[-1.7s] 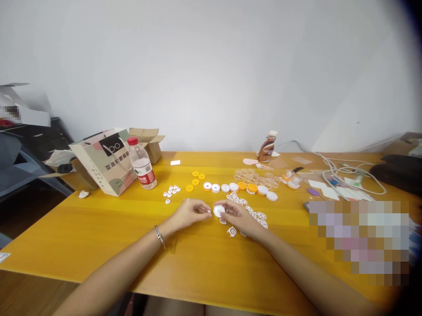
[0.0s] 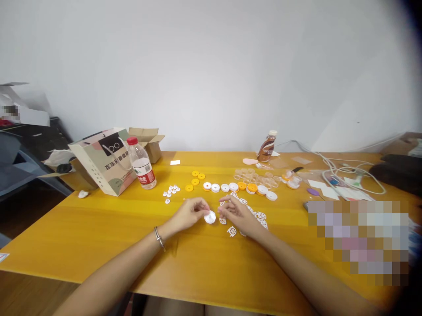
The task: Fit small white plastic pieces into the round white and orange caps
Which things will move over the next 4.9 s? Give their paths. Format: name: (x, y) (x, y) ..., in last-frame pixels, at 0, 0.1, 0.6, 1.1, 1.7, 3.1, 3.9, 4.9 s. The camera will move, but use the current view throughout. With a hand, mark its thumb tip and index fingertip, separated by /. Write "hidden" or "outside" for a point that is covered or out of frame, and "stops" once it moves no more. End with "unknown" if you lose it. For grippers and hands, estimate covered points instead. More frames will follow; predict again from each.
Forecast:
round white cap: (210, 218) (208, 220) hidden hidden (208, 227) stops
white cut-out plastic piece: (223, 221) (223, 221) (223, 221) (223, 222) (211, 204) (218, 212) (219, 212) (223, 204)
left hand: (210, 212)/(209, 212) (209, 215)/(209, 216) (219, 221)/(223, 215) (222, 223)/(224, 224) (213, 208)/(214, 199) (218, 217)/(221, 210) (218, 217)/(220, 210) (230, 237)/(232, 237)
right hand: (220, 209)/(220, 203) (228, 199)/(227, 196) (248, 196)/(255, 201) (245, 203)/(248, 203) (230, 202)/(230, 200) (222, 214)/(222, 205) (223, 210)/(223, 205) (224, 204)/(225, 202)

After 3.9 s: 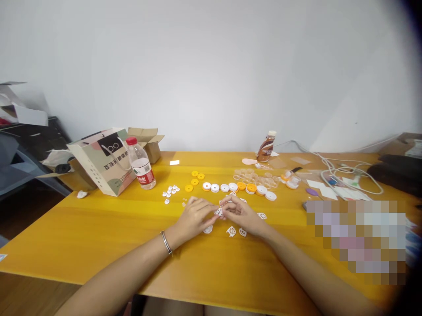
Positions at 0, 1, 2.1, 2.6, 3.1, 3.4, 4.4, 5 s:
round white cap: (208, 229) (208, 229) (208, 229) (208, 229) (208, 229) (208, 229) (215, 221) (217, 222)
white cut-out plastic piece: (218, 212) (223, 204) (216, 209) (216, 209) (216, 208) (218, 208) (200, 203) (207, 208)
white cut-out plastic piece: (231, 232) hidden (216, 209) (216, 209) (216, 208) (212, 207) (200, 203) (207, 208)
left hand: (217, 217)/(220, 210) (230, 237)/(231, 237) (216, 213)/(220, 208) (215, 212)/(219, 205) (215, 212)/(218, 205) (218, 215)/(221, 206) (201, 206)/(206, 204) (207, 190)/(208, 184)
right hand: (223, 210)/(222, 206) (224, 204)/(224, 202) (221, 208)/(214, 206) (221, 206)/(215, 205) (221, 207)/(216, 205) (219, 209)/(217, 206) (220, 227)/(216, 219) (222, 227)/(219, 218)

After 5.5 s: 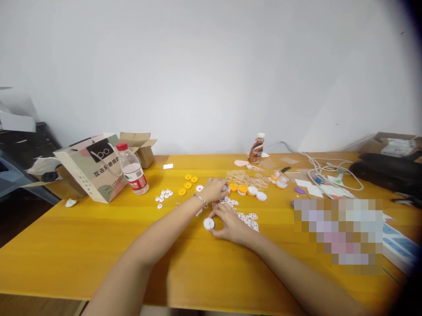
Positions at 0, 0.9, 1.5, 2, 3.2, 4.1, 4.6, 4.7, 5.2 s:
round white cap: (209, 224) (209, 224) (208, 224) (208, 224) (206, 214) (209, 216) (216, 205) (215, 206) (209, 214)
round orange cap: hidden hidden (218, 183) (200, 207) (203, 211) (207, 212) (216, 200) (215, 201) (209, 210)
left hand: (230, 190)/(229, 186) (223, 191)/(224, 185) (216, 186)/(219, 177) (202, 210)/(203, 206) (206, 217)/(207, 208) (209, 219)/(213, 206) (199, 212)/(204, 209) (200, 207)/(202, 205) (203, 209)/(203, 204)
right hand: (214, 230)/(211, 221) (213, 230)/(210, 221) (213, 231)/(210, 221) (213, 230)/(212, 222) (211, 214)/(206, 209) (212, 207)/(208, 207) (221, 199)/(218, 195) (220, 200)/(217, 197) (214, 210)/(206, 203)

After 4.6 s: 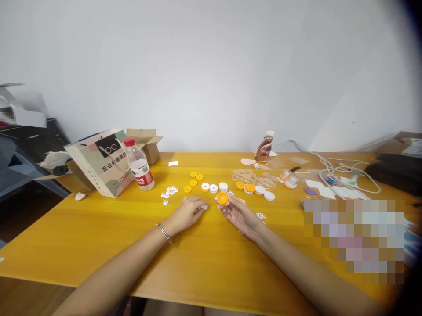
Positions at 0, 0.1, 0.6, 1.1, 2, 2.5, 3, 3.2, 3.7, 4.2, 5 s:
round white cap: (224, 204) (222, 204) (217, 213) hidden hidden hidden hidden hidden hidden hidden hidden
round orange cap: (223, 198) (222, 199) (215, 208) (215, 204) (217, 202) (216, 205) (215, 208) (215, 211) (217, 207) stops
white cut-out plastic piece: (205, 206) (204, 203) (211, 205) (211, 204) (200, 204) hidden hidden hidden (209, 202) (213, 206) (217, 207)
white cut-out plastic piece: hidden (204, 203) (211, 205) hidden hidden hidden hidden hidden (209, 202) (213, 206) hidden
left hand: (205, 210)/(210, 207) (206, 205)/(208, 203) (210, 207)/(209, 202) (208, 209)/(211, 206) (204, 207)/(209, 204) (212, 213)/(215, 199) (212, 215)/(216, 200) (215, 216)/(218, 202) (210, 204)/(213, 197) (214, 210)/(216, 206) (220, 214)/(221, 205)
right hand: (229, 197)/(224, 194) (228, 198)/(224, 196) (221, 208)/(213, 201) (222, 204)/(217, 202) (223, 203)/(219, 201) (222, 204)/(217, 202) (222, 205)/(216, 203) (220, 206)/(215, 204) (222, 204)/(218, 201) (222, 205)/(218, 203) (225, 202)/(220, 201)

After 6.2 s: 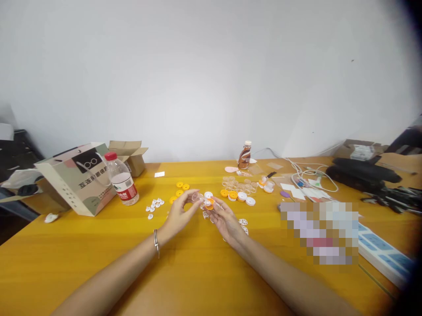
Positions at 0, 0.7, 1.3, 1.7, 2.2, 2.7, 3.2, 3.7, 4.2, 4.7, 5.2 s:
round orange cap: (209, 204) (207, 206) (207, 210) (202, 213) (201, 215) (201, 217) (201, 219) (198, 220) (203, 214) stops
clear round plastic lid: (200, 198) (202, 208) (199, 209) (197, 212) (197, 211) (196, 212) (196, 213) stops
left hand: (200, 202)/(199, 192) (202, 214)/(200, 204) (200, 211)/(198, 206) (194, 205)/(196, 208) (195, 213)/(200, 203) (196, 213)/(199, 204) (195, 214)/(201, 207) (198, 214)/(197, 208) (199, 216)/(199, 211) (195, 218)/(201, 211) (198, 215)/(198, 213)
right hand: (215, 203)/(213, 197) (210, 208)/(206, 202) (205, 216)/(205, 205) (202, 218)/(202, 208) (204, 216)/(203, 210) (205, 212)/(200, 212) (205, 211)/(198, 214) (203, 214)/(197, 214) (204, 215)/(202, 209) (207, 211)/(201, 212) (207, 211)/(202, 211)

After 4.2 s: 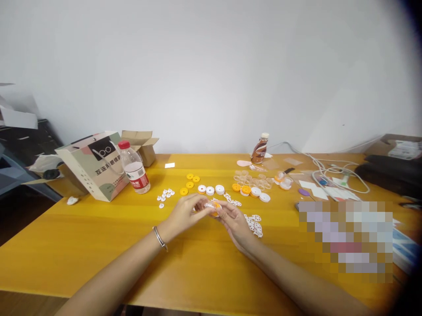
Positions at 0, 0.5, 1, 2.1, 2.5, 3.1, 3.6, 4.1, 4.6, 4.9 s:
round orange cap: (216, 208) (215, 211) (216, 211) hidden hidden hidden hidden (294, 190) stops
yellow disc with center hole: (184, 191) (184, 191) (184, 191) (184, 191) (184, 191) (184, 191) (184, 191) (184, 191) (184, 191) (208, 224)
left hand: (212, 209)/(211, 204) (208, 211)/(214, 205) (211, 209)/(210, 206) (205, 202)/(211, 191) (190, 186)/(195, 178) (184, 194)/(185, 191) (162, 205)/(162, 204) (210, 230)/(208, 230) (188, 194)/(185, 194) (207, 231)/(207, 222)
right hand: (218, 209)/(215, 203) (220, 205)/(214, 205) (220, 205)/(215, 205) (262, 176)/(266, 178) (290, 190)/(297, 188) (264, 180)/(270, 173) (260, 180)/(262, 176) (256, 182)/(256, 178) (253, 183)/(253, 178) (251, 184)/(251, 179)

